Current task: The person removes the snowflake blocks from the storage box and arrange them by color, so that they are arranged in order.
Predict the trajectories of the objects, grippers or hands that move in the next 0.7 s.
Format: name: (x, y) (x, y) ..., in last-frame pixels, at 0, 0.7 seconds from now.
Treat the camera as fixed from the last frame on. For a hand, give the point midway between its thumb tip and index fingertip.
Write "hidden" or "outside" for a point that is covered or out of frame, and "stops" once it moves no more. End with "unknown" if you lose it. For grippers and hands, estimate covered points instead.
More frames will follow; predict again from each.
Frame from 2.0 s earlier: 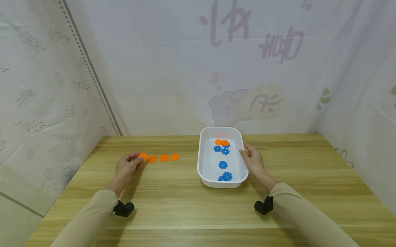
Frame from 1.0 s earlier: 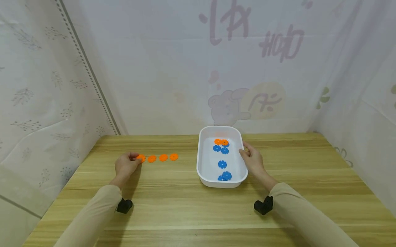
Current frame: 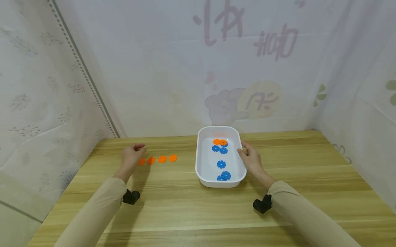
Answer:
left hand: (140, 147) (206, 124)

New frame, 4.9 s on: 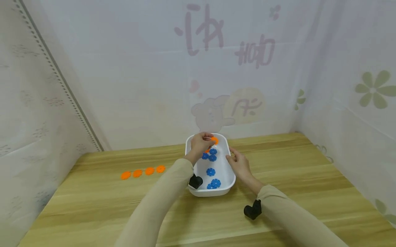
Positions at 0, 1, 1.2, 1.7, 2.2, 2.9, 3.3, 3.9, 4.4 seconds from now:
orange snowflake block: (214, 140) (182, 139) (173, 143) (144, 156) (122, 169) (114, 175) stops
left hand: (209, 140) (176, 139) (166, 142) (137, 155) (115, 168) (106, 176) (104, 178) (104, 178) (107, 170)

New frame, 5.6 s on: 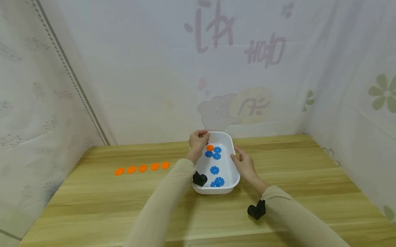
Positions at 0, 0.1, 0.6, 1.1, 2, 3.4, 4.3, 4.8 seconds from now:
orange snowflake block: (210, 148) (210, 148) (210, 148) (210, 148) (210, 147) (214, 141) (199, 137) (169, 143)
left hand: (204, 133) (204, 135) (206, 141) (204, 146) (205, 148) (207, 141) (192, 136) (162, 142)

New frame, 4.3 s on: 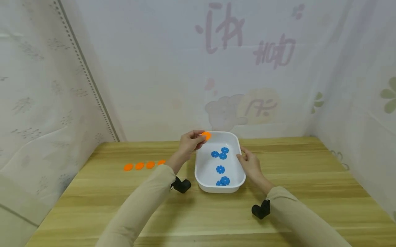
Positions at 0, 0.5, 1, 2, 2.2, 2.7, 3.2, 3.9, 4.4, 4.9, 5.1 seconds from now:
orange snowflake block: (206, 136) (177, 141) (157, 150) (120, 163) (118, 165) stops
left hand: (200, 135) (170, 140) (150, 150) (113, 162) (112, 165) (110, 167) (108, 168) (108, 169) (107, 168) (138, 158) (164, 160)

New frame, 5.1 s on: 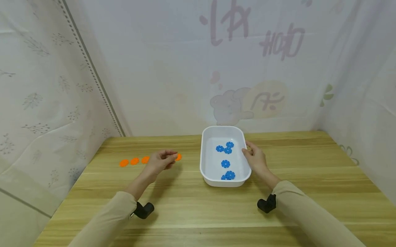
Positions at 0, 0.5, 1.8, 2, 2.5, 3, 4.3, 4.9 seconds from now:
blue snowflake block: (230, 175) (230, 175) (230, 175) (231, 175) (231, 174) (231, 173) (228, 151) (189, 153)
left hand: (170, 155) (208, 159) (228, 174) (228, 176) (227, 176) (227, 175) (223, 151) (184, 153)

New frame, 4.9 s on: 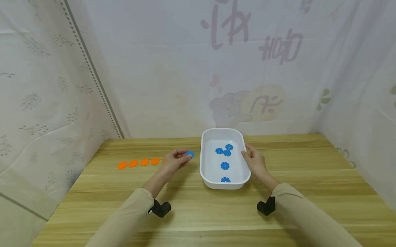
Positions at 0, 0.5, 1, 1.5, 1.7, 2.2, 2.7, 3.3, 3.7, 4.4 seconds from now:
blue snowflake block: (189, 155) (177, 166) stops
left hand: (184, 155) (171, 166) (171, 169) (171, 169) (172, 169) (183, 162) (218, 169) (223, 178) (221, 180) (221, 181)

